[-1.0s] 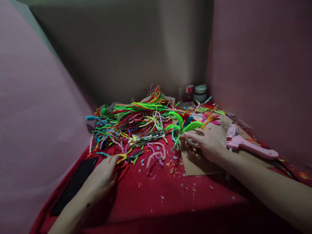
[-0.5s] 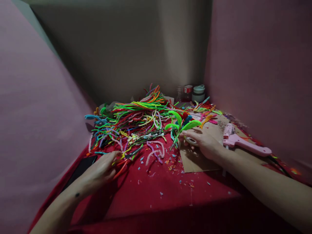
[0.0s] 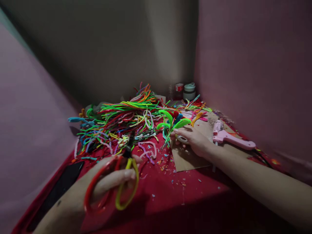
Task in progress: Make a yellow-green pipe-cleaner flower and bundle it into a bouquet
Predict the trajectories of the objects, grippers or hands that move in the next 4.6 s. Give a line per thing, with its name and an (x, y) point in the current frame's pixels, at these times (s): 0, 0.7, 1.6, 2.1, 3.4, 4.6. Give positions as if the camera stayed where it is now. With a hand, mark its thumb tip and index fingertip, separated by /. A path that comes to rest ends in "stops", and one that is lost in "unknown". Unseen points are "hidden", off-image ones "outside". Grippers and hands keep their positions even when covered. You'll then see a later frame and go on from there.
red and yellow handled scissors: (120, 170) (173, 163) (136, 169) (119, 172) (117, 168) (117, 168)
left hand: (134, 169)/(134, 167) (182, 165)/(182, 168) unknown
right hand: (174, 130)/(174, 136) (174, 129)/(175, 137) (174, 133)/(174, 139) (174, 134)/(174, 138) (175, 133)/(175, 137) (176, 134)/(168, 130)

